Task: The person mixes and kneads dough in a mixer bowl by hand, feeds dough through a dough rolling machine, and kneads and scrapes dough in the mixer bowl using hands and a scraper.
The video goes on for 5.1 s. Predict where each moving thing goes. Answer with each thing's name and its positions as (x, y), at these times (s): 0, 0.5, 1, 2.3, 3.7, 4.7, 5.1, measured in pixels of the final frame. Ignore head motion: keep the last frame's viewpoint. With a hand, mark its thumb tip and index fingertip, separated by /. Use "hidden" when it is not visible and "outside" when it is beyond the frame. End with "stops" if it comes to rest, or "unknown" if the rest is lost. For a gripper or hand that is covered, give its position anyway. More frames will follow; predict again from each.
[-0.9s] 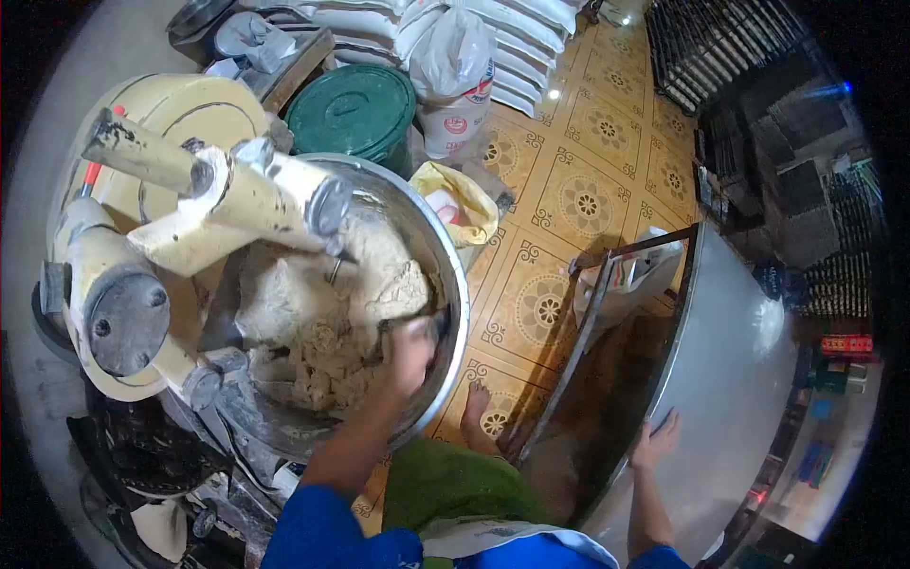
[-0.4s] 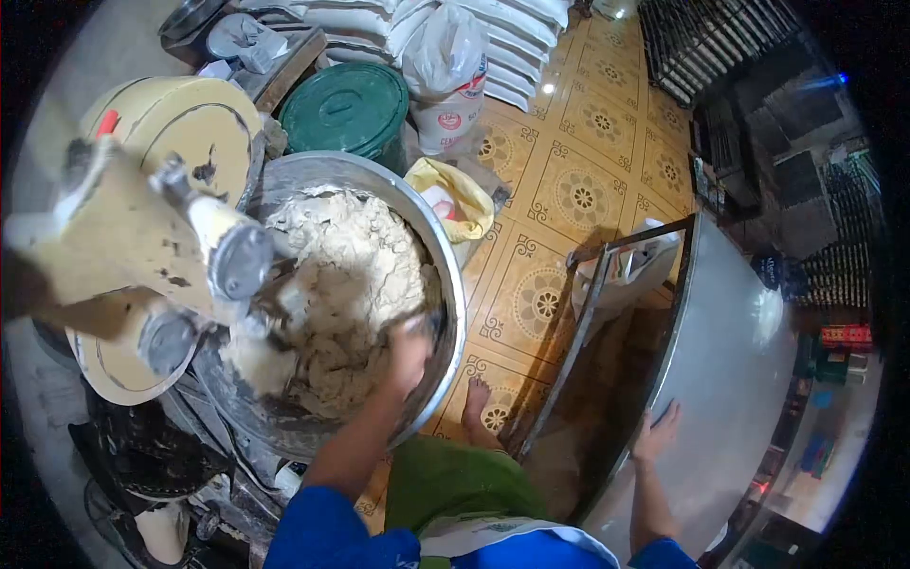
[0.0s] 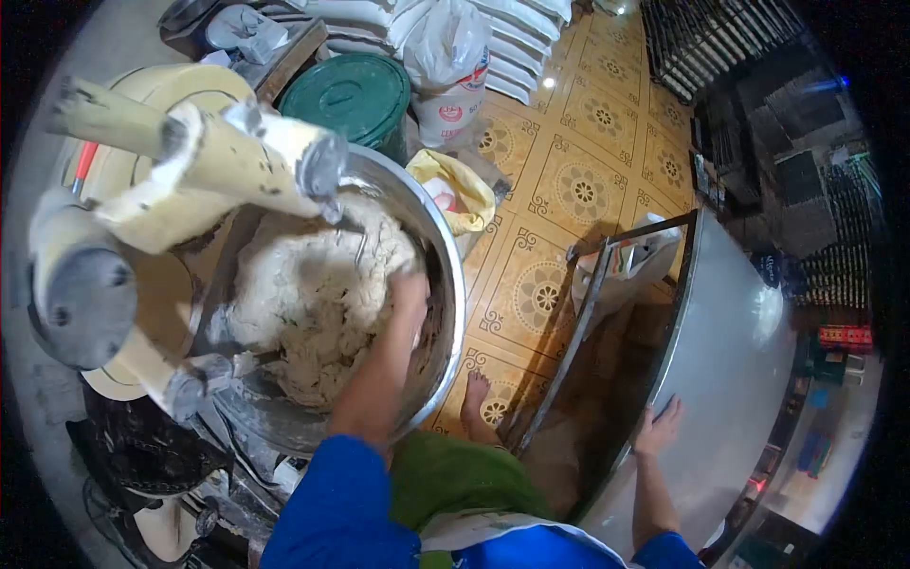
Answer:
small dough scraper: (417, 294) (416, 270) (412, 262) (428, 318) (414, 263) (413, 258) (423, 308)
large mass of pale dough: (327, 296) (332, 290) (321, 299) (348, 289) (335, 287) (340, 282) (341, 290)
left hand: (423, 274)/(424, 265) (425, 282)/(426, 268) (415, 265)/(412, 258) (432, 312)/(435, 305) (423, 266)/(421, 272) (431, 257)/(430, 250) (431, 309)/(430, 294)

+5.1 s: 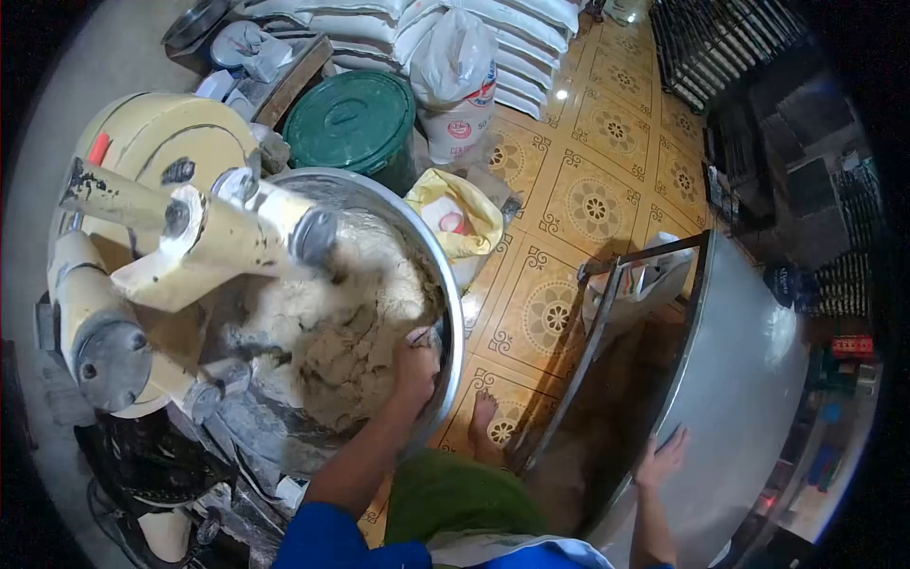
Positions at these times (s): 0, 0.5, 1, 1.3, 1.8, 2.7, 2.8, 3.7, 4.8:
small dough scraper: (424, 336) (423, 333) (414, 291) (412, 276) (422, 307) (415, 292) (423, 306) hidden (427, 403)
large mass of pale dough: (341, 316) (344, 311) (334, 311) (338, 301) (338, 318) (338, 314) (337, 315) (331, 311) (333, 378)
left hand: (431, 337)/(430, 322) (434, 330)/(438, 323) (425, 295)/(426, 288) (425, 276)/(429, 272) (437, 309)/(436, 300) (424, 295)/(425, 291) (429, 315)/(435, 307) (425, 281)/(426, 268) (434, 404)/(427, 390)

